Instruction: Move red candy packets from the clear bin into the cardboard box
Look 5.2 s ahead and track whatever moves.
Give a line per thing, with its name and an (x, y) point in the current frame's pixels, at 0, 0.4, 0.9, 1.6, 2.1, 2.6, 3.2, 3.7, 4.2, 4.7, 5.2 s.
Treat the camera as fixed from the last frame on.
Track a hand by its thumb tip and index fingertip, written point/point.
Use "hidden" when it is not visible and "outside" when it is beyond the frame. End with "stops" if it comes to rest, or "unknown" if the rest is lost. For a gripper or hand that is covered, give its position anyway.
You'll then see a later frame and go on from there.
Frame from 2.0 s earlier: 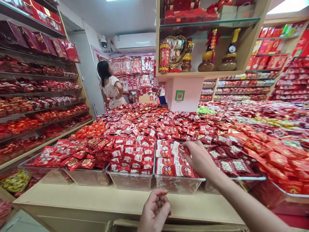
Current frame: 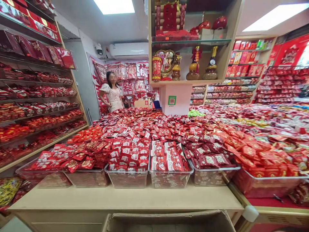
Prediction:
red and white candy packet: hidden (174, 216) (169, 182) (168, 185) (166, 191) (168, 185) (173, 146) (171, 147) stops
red and white candy packet: hidden (166, 220) (159, 185) (157, 187) (154, 185) (154, 183) (158, 188) (158, 188) (161, 186) (165, 184) (162, 187)

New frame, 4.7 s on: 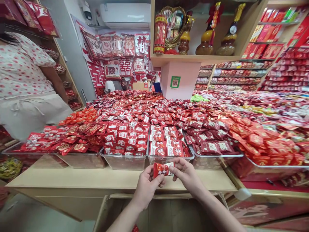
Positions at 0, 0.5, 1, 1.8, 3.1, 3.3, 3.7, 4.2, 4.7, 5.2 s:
red and white candy packet: (163, 169) (160, 172) (161, 174) (173, 134) (171, 133) stops
left hand: (164, 174)/(162, 168) (160, 172)/(161, 168) (161, 172)/(162, 170) (163, 178)/(162, 175) (169, 191)/(172, 196) unknown
right hand: (170, 167)/(171, 164) (168, 172)/(167, 170) (164, 178)/(166, 175) (178, 131)/(176, 130) (173, 141)/(170, 139) (178, 188)/(179, 198) (179, 231)/outside outside/(178, 227) (176, 164)/(175, 165) (170, 175)/(168, 168)

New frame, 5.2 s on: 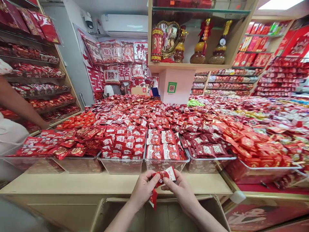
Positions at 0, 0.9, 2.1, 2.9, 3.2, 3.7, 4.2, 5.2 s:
red and white candy packet: (166, 176) (163, 173) (165, 129) stops
red and white candy packet: (153, 197) (150, 199) (152, 196) (157, 173) (157, 170) (152, 177) (158, 185) (163, 150)
left hand: (159, 174)/(161, 179) (156, 175)/(158, 175) (154, 172)/(156, 177) (152, 171)/(151, 167) (157, 176)/(156, 170) (151, 172)/(153, 165) (160, 181)/(162, 174) (150, 173)/(152, 177)
right hand: (166, 177)/(165, 171) (166, 175)/(167, 168) (170, 127)/(166, 126) (161, 171)/(161, 175) (163, 169)/(162, 174) (160, 191)/(153, 182) (160, 177)/(161, 171) (169, 152)/(166, 150)

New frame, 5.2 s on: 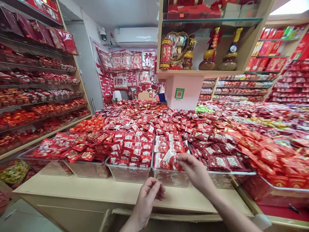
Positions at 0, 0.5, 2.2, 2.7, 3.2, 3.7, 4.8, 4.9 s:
red and white candy packet: (173, 159) (161, 136) (162, 138) stops
red and white candy packet: hidden hidden hidden hidden hidden (164, 188) (165, 198) (165, 199)
red and white candy packet: hidden hidden hidden hidden hidden (153, 215) (153, 223) (153, 223)
left hand: (159, 183)/(161, 188) (164, 187)/(164, 190) unknown
right hand: (180, 162)/(177, 160) (166, 133)/(161, 133) unknown

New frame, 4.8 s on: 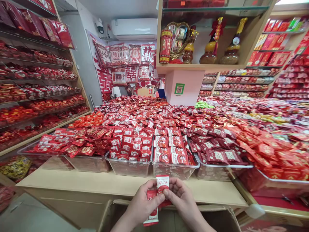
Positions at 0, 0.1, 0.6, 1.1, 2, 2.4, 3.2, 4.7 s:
red and white candy packet: (164, 189) (164, 191) (174, 151) (161, 134) stops
red and white candy packet: (152, 213) (152, 213) (152, 208) (152, 202) (159, 192) (162, 188) (163, 190) (176, 134)
left hand: (165, 194)/(166, 183) (164, 192)/(166, 183) (160, 188)/(160, 186) (163, 191)/(161, 189) (158, 182)/(162, 178) (158, 180)/(161, 184) (161, 188)/(163, 176) (159, 190)/(158, 184)
right hand: (165, 190)/(164, 184) (166, 190)/(166, 186) (177, 156)/(175, 150) (167, 136)/(165, 133) (162, 191)/(167, 193) (167, 186)/(172, 190) (165, 187)/(166, 179) (181, 135)/(181, 132)

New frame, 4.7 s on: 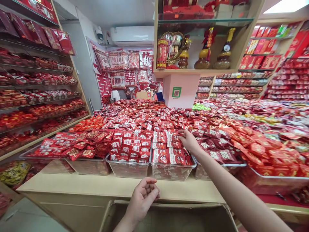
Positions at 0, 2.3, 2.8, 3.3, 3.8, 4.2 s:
red and white candy packet: hidden (169, 213) (167, 180) (168, 184) (169, 182) (168, 186)
bunch of red candy packets: hidden (157, 209) (155, 193) (157, 197) (158, 202) (157, 203)
left hand: (158, 190)/(156, 184) (170, 227)/(170, 214) (159, 177)/(159, 170) (160, 177)/(161, 176) (165, 184)/(168, 182) (163, 180)/(169, 181)
right hand: (179, 137)/(178, 134) outside/(165, 219) (171, 177)/(171, 175) (171, 180)/(171, 182) (173, 182)/(176, 186) (173, 180)/(174, 187)

